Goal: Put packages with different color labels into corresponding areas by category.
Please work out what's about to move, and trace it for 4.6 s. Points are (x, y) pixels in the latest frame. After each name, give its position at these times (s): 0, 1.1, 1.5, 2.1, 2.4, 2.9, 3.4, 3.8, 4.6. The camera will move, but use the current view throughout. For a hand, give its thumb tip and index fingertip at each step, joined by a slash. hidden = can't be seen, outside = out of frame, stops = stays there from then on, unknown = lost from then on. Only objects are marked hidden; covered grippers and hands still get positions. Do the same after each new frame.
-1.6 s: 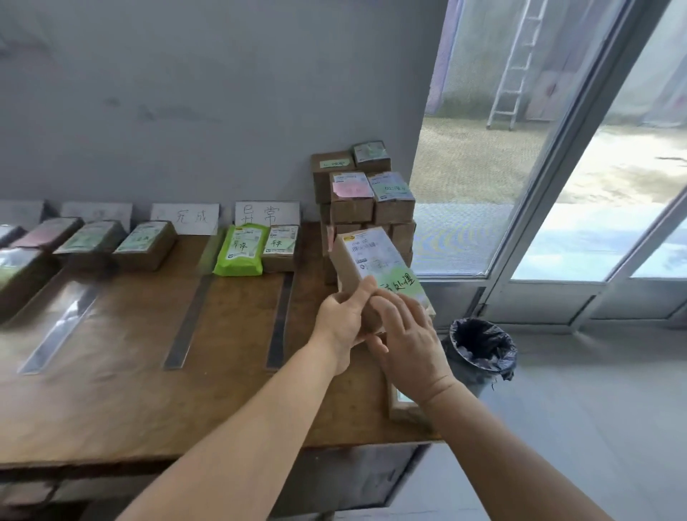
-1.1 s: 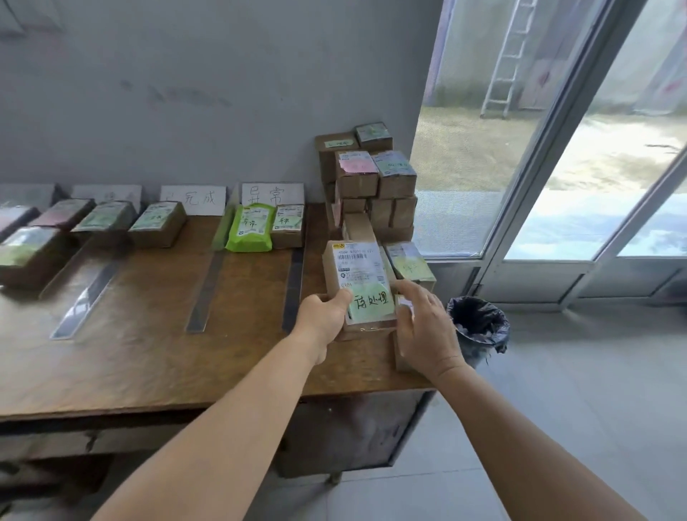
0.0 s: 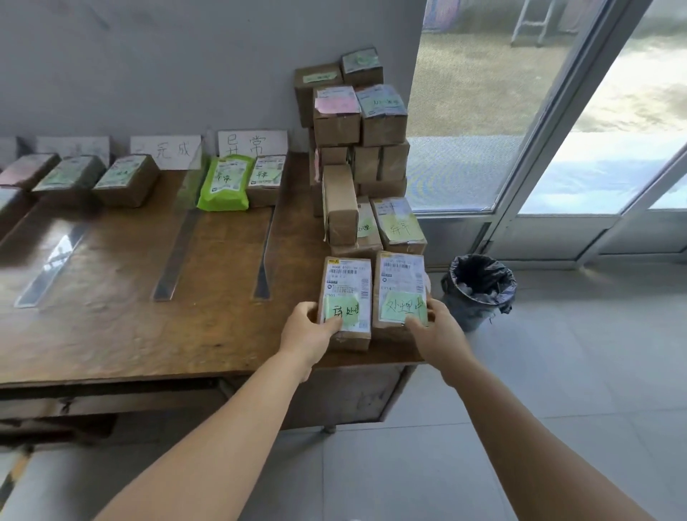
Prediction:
cardboard box with green 待处理 note: (347, 301) outside outside outside outside outside outside outside outside
cardboard box with green 处理中 note: (400, 293) (107, 192) outside outside outside (14, 215) (7, 214) (13, 219) (13, 219)
left hand: (339, 316)/(319, 302) outside outside outside outside outside outside outside outside
right hand: (410, 316)/(418, 297) (146, 223)/(158, 186) outside outside outside (2, 219)/(30, 206) outside/(1, 192) outside outside

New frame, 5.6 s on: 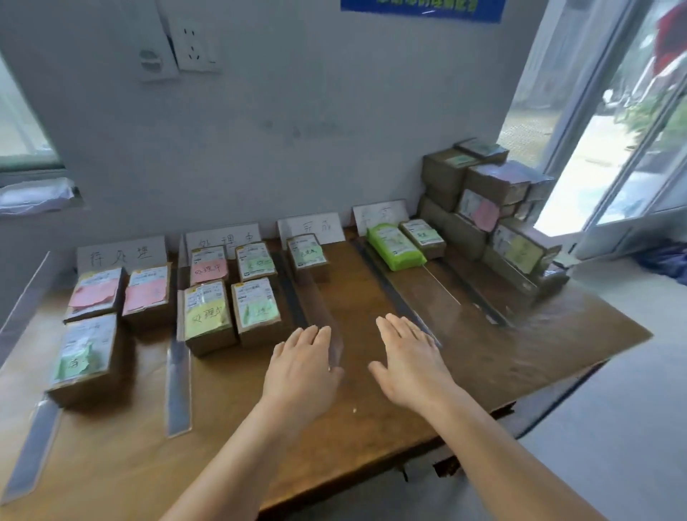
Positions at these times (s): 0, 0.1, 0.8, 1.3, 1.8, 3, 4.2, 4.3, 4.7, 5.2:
cardboard box with yellow 待处理 note: (524, 245) (524, 245) (524, 245) (524, 245) (523, 239) (524, 258) (543, 240) (543, 235) (514, 235) (454, 262)
cardboard box with yellow 异常 note: hidden hidden (552, 259) (552, 259) (552, 259) (539, 256) (568, 224) (567, 219) (547, 215) (498, 252)
left hand: (341, 355)/(327, 311) (382, 363)/(365, 318) (576, 340)/(551, 298) (566, 258)/(546, 233) (544, 251)/(523, 235) (551, 257)/(521, 253) (577, 243)/(544, 235) (578, 240)/(545, 231) (557, 247)/(517, 237) (489, 279)/(452, 266)
right hand: (367, 354)/(379, 305) (405, 362)/(416, 313) (603, 351)/(611, 311) (579, 266)/(593, 243) (530, 250)/(549, 231) (565, 265)/(562, 253) (600, 240)/(603, 219) (600, 236)/(604, 214) (583, 242)/(587, 213) (524, 274)/(532, 247)

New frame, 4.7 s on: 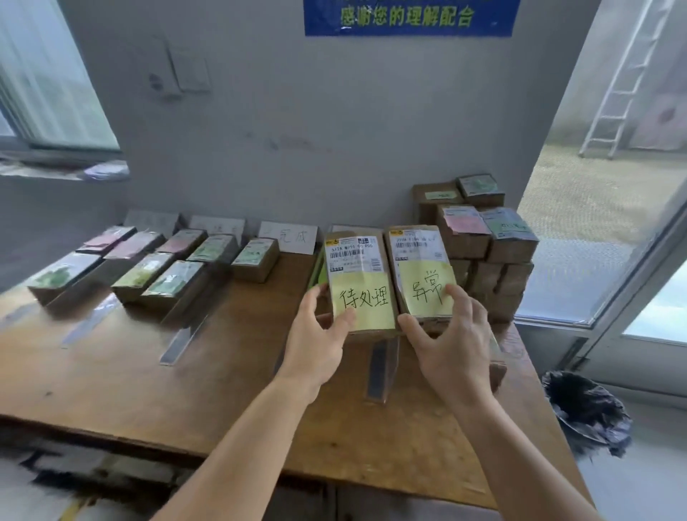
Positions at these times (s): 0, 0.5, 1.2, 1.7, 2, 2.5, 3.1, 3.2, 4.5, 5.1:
cardboard box with yellow 待处理 note: (359, 284) (259, 288) (263, 270) (266, 276) (253, 260) (132, 252) (12, 267) (14, 278) (83, 271) (84, 270)
cardboard box with yellow 异常 note: (421, 273) (349, 299) (336, 317) (332, 309) (326, 305) stops
left hand: (353, 307)/(323, 281) (240, 310)/(222, 286) (250, 284)/(236, 268) (253, 287)/(240, 273) (237, 272)/(226, 257) (116, 267)/(115, 253) outside outside (44, 298)/(60, 267) (54, 273)/(58, 241)
right hand: (401, 314)/(445, 281) (319, 327)/(365, 303) (312, 327)/(342, 314) (318, 299)/(344, 294) (256, 254)/(287, 240) (106, 273)/(138, 240) outside/(13, 261) (2, 298)/(11, 279) (79, 291)/(95, 272) (63, 274)/(85, 237)

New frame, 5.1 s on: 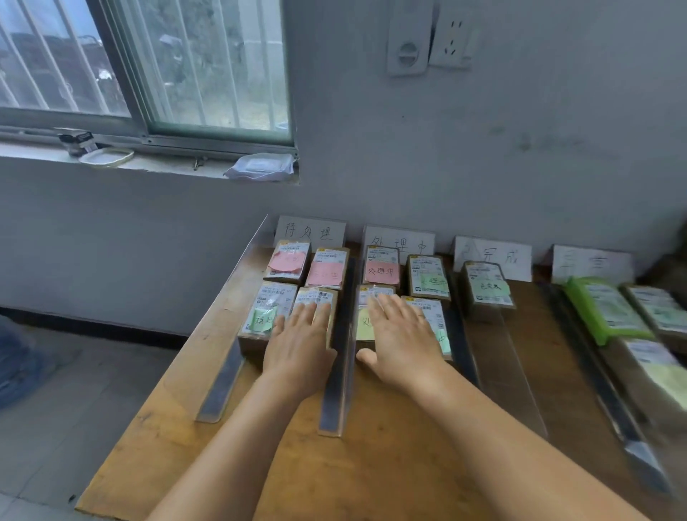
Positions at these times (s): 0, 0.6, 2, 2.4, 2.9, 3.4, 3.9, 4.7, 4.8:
cardboard box with square pink 待处理 note: outside outside outside outside outside outside outside outside (652, 420)
left hand: (333, 337)/(325, 288) (594, 430)/(582, 356) outside outside outside outside outside outside/(686, 440) outside/(625, 452)
right hand: (355, 341)/(368, 284) (626, 437)/(662, 368) outside outside outside outside outside outside outside

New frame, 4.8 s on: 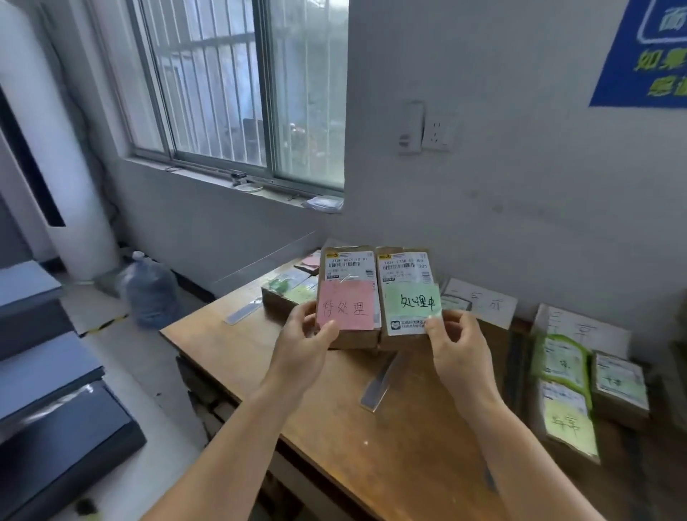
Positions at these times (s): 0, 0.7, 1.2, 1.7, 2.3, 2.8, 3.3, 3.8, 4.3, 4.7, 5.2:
cardboard box with square pink 待处理 note: (349, 295) (261, 271) (248, 305) (246, 311) (245, 311) (245, 311) (245, 311) (245, 311) hidden hidden hidden
cardboard box with green 处理中 note: (409, 294) (307, 273) (296, 282) (292, 281) (334, 311) (321, 342) (320, 339) (320, 339) (320, 339) (320, 339) hidden
left hand: (336, 320)/(325, 298) (246, 278)/(244, 271) (233, 305)/(234, 297) (236, 329)/(246, 317) (270, 309)/(280, 286) (272, 319)/(281, 296) (270, 324)/(282, 299) (306, 360)/(324, 326) (459, 483)/(481, 425) outside outside
right hand: (431, 314)/(436, 312) (312, 274)/(322, 272) (295, 281)/(310, 280) (285, 281)/(305, 281) (332, 317)/(347, 317) (324, 346)/(339, 346) (312, 342)/(336, 339) (325, 369)/(364, 347) (493, 513)/(566, 495) outside outside

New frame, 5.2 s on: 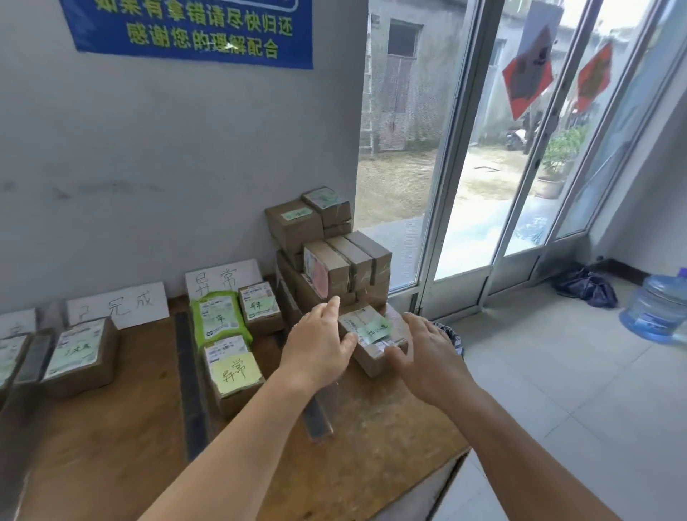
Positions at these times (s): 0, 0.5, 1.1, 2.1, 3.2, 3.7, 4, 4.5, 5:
cardboard box with rounded pink 待处理 note: (325, 270) (325, 270) (324, 265) (346, 264) (337, 292) (334, 303) (331, 305) (250, 322) (1, 440)
long taped cardboard box with green 待处理 note: (371, 335) (371, 335) (371, 335) (371, 335) (371, 331) (377, 311) (378, 284) (307, 286) (117, 368)
left hand: (356, 328)/(336, 287) (343, 287)/(320, 260) (334, 282)/(319, 264) (349, 294)/(355, 269) (348, 302)/(319, 293) (347, 313)/(317, 306) (348, 319)/(314, 313) (269, 344)/(223, 340) outside
right hand: (385, 341)/(403, 306) (344, 286)/(356, 261) (347, 282)/(340, 258) (358, 275)/(373, 272) (368, 357)/(386, 317) (381, 336)/(396, 311) (387, 318)/(399, 286) (317, 335)/(329, 290) (94, 471)/(146, 375)

